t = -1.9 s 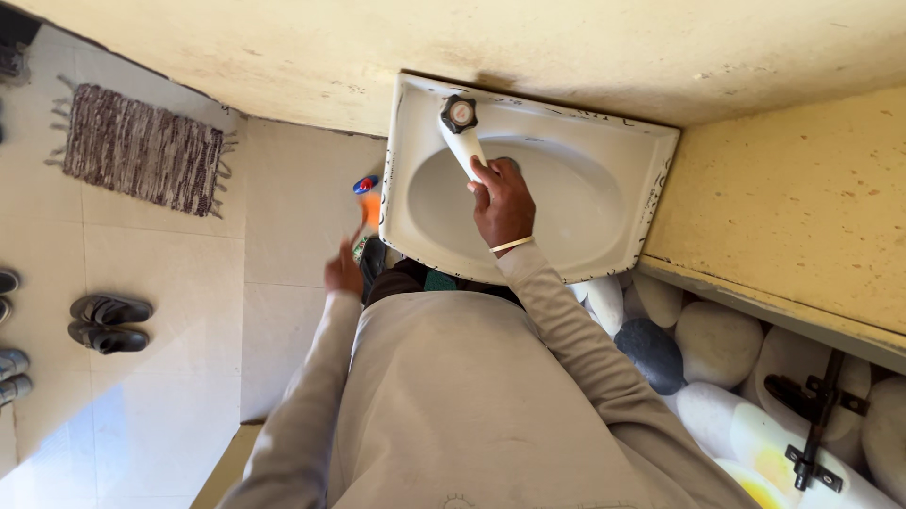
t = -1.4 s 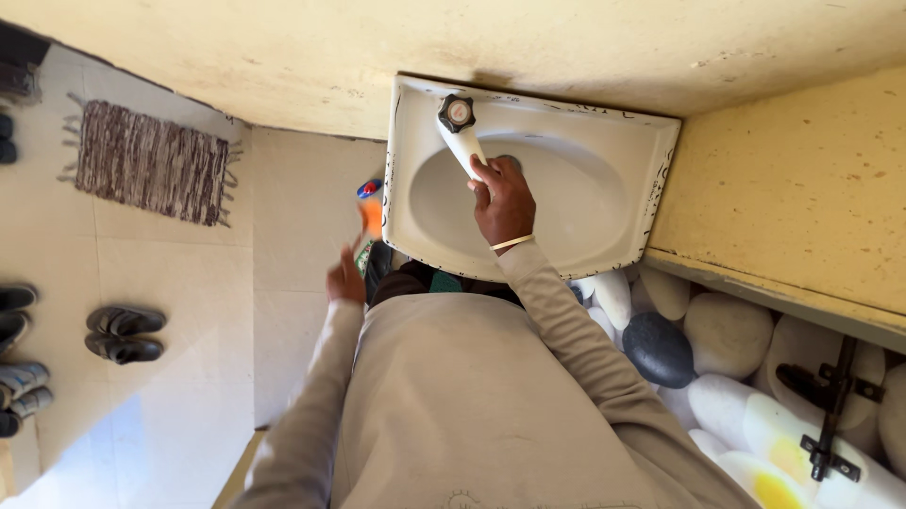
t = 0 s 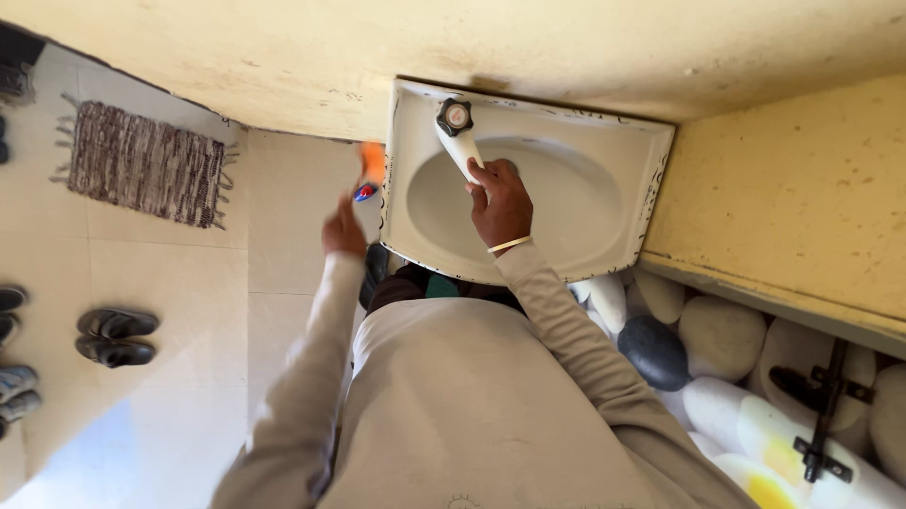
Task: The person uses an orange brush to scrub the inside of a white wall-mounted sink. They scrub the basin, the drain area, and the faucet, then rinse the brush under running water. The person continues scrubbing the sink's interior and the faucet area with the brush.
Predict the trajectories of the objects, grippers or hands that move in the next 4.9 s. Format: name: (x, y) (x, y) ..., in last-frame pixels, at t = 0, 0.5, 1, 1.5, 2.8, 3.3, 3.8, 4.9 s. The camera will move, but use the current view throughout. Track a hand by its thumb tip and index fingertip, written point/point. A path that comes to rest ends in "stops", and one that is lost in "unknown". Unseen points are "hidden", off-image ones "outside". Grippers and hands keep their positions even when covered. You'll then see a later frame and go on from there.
orange scrub brush: (368, 167) (367, 102) (368, 205) (367, 168) (364, 123) (367, 116) (371, 108) (364, 152)
left hand: (344, 196)/(360, 220) (344, 135)/(361, 168) (347, 231)/(360, 258) (345, 190)/(356, 219) (344, 144)/(365, 179) (361, 164)/(366, 192) (343, 133)/(352, 172) (338, 180)/(342, 200)

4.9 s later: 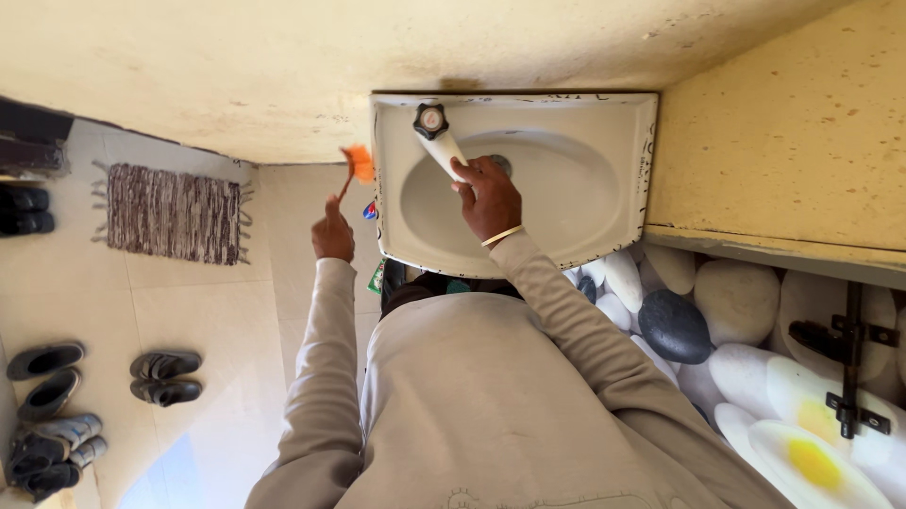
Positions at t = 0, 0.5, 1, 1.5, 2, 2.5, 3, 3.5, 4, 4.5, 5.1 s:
orange scrub brush: (355, 168) (391, 177) (359, 171) (369, 162) (349, 162) (356, 175) (360, 185) (363, 189) (369, 202) stops
left hand: (333, 199)/(340, 217) (360, 200)/(375, 232) (346, 197)/(364, 225) (345, 184)/(363, 219) (329, 191)/(347, 223) (343, 198)/(362, 226) (344, 208)/(359, 235) (347, 212)/(361, 237) (352, 222)/(364, 247) (341, 216)/(346, 250) (346, 218)/(358, 245)

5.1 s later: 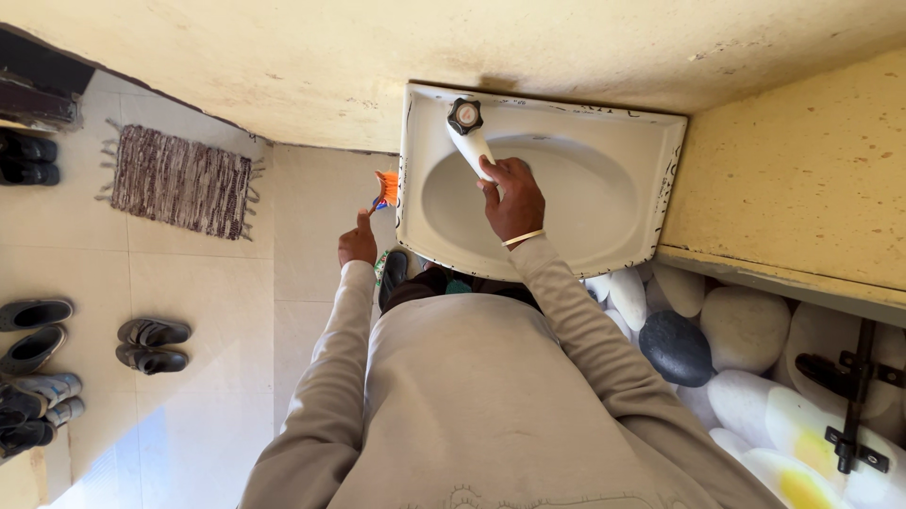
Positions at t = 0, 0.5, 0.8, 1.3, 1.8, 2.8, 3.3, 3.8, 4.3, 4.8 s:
orange scrub brush: (385, 192) (384, 201) (379, 199) (380, 208) (379, 217) (379, 229) (381, 234) (395, 251) (392, 254) (416, 266)
left hand: (362, 208)/(370, 236) (366, 224)/(366, 252) (352, 228)/(361, 248) (355, 236)/(363, 252) (363, 243)/(371, 264) (363, 253)/(370, 268) (365, 260)/(375, 280) (381, 263)/(386, 293) (382, 281)/(402, 302) (422, 295)/(442, 299)
right hand: (481, 183)/(480, 158) (479, 182)/(479, 157) (479, 184)/(478, 159) (480, 183)/(479, 159) (483, 183)/(482, 160) (484, 183)/(484, 159) (485, 181)/(484, 159) (477, 202)/(483, 165) (417, 303)/(417, 290) (440, 328)/(436, 308)

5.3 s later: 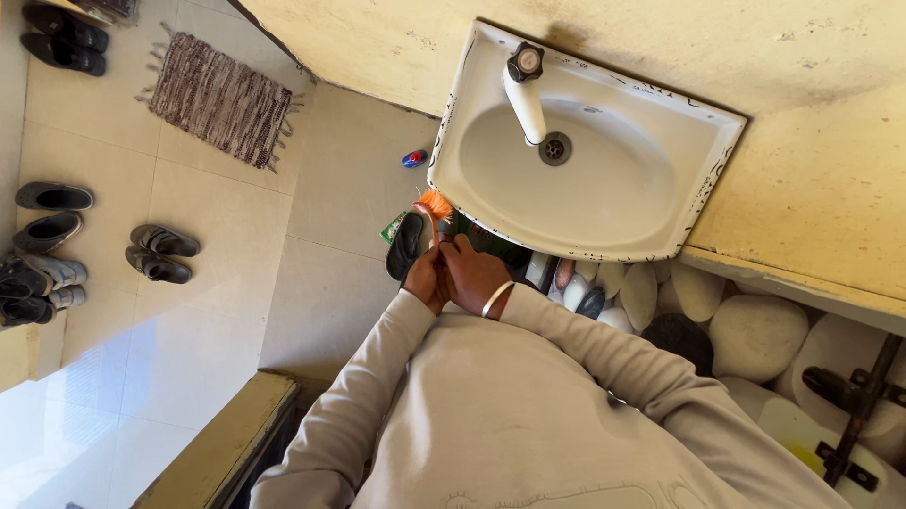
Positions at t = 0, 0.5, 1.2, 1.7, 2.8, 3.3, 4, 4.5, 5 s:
orange scrub brush: (433, 212) (438, 221) (429, 207) (429, 208) (446, 225) (468, 234) (462, 243) (452, 239) (474, 243)
left hand: (435, 239)/(452, 236) (441, 248)/(457, 243) (442, 227)/(456, 222) (439, 222)/(453, 213) (454, 246)/(467, 236) (477, 249)/(490, 247) (477, 262)/(485, 276) (457, 244)/(465, 265) (386, 249)/(394, 275)
right hand: (445, 271)/(444, 249) (448, 276)/(448, 258) (443, 259)/(440, 239) (440, 254)/(438, 234) (460, 272)/(457, 255) (477, 271)/(475, 254) (484, 281)/(480, 277) (473, 233)/(476, 259) (431, 275)/(450, 285)

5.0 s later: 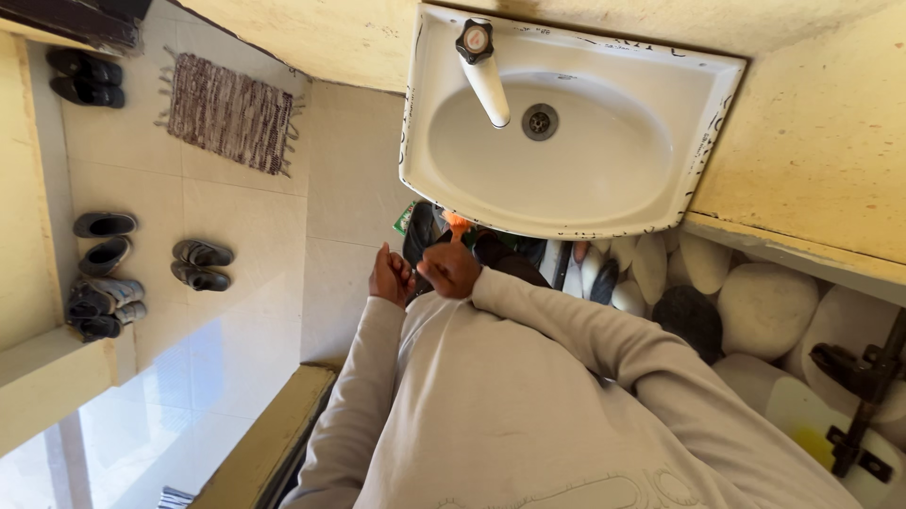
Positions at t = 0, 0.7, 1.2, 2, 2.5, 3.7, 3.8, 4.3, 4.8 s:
orange scrub brush: (457, 225) (475, 229) (499, 240) (510, 240) (493, 234) (435, 208) (426, 206) (408, 198) (434, 209)
left hand: (383, 241)/(394, 265) (386, 247)/(394, 269) (406, 235)/(420, 239) (463, 222)/(465, 207) (456, 226)/(461, 209) (418, 250)/(407, 240) (418, 247)/(406, 234) (412, 237)/(388, 213) (415, 241)/(390, 209)
right hand: (417, 264)/(440, 270) (429, 259)/(453, 273) (451, 252)/(471, 270) (476, 257)/(496, 276) (449, 254)/(468, 271) (387, 231)/(405, 247) (382, 231)/(398, 246) (353, 235)/(393, 242) (381, 239)/(417, 247)

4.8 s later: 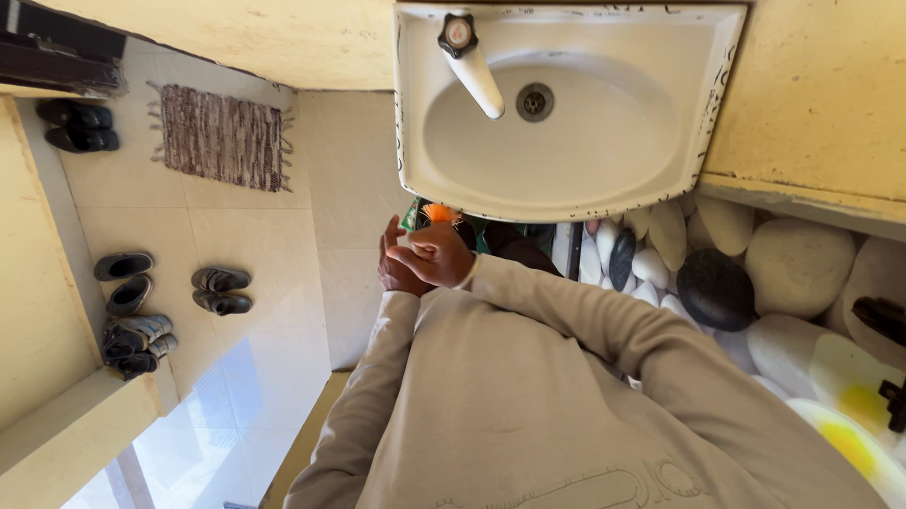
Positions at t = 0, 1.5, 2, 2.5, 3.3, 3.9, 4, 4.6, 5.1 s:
orange scrub brush: (439, 215) (514, 235) (523, 235) (534, 235) (544, 234) (547, 236) (552, 236) (572, 236) (614, 236)
left hand: (425, 246)/(395, 219) (445, 246)/(427, 213) (443, 244)/(426, 212) (444, 245)/(426, 212) (447, 246)/(429, 213) (450, 241)/(434, 212) (450, 241)/(436, 214) (456, 235)/(448, 224) (488, 235)/(483, 223)
right hand: (391, 254)/(428, 256) (457, 269)/(495, 275) (465, 266)/(502, 271) (475, 267)/(513, 266) (480, 263)/(522, 266) (478, 272)/(524, 263) (491, 280)/(540, 271) (516, 271)/(553, 269) (523, 264)/(567, 260)

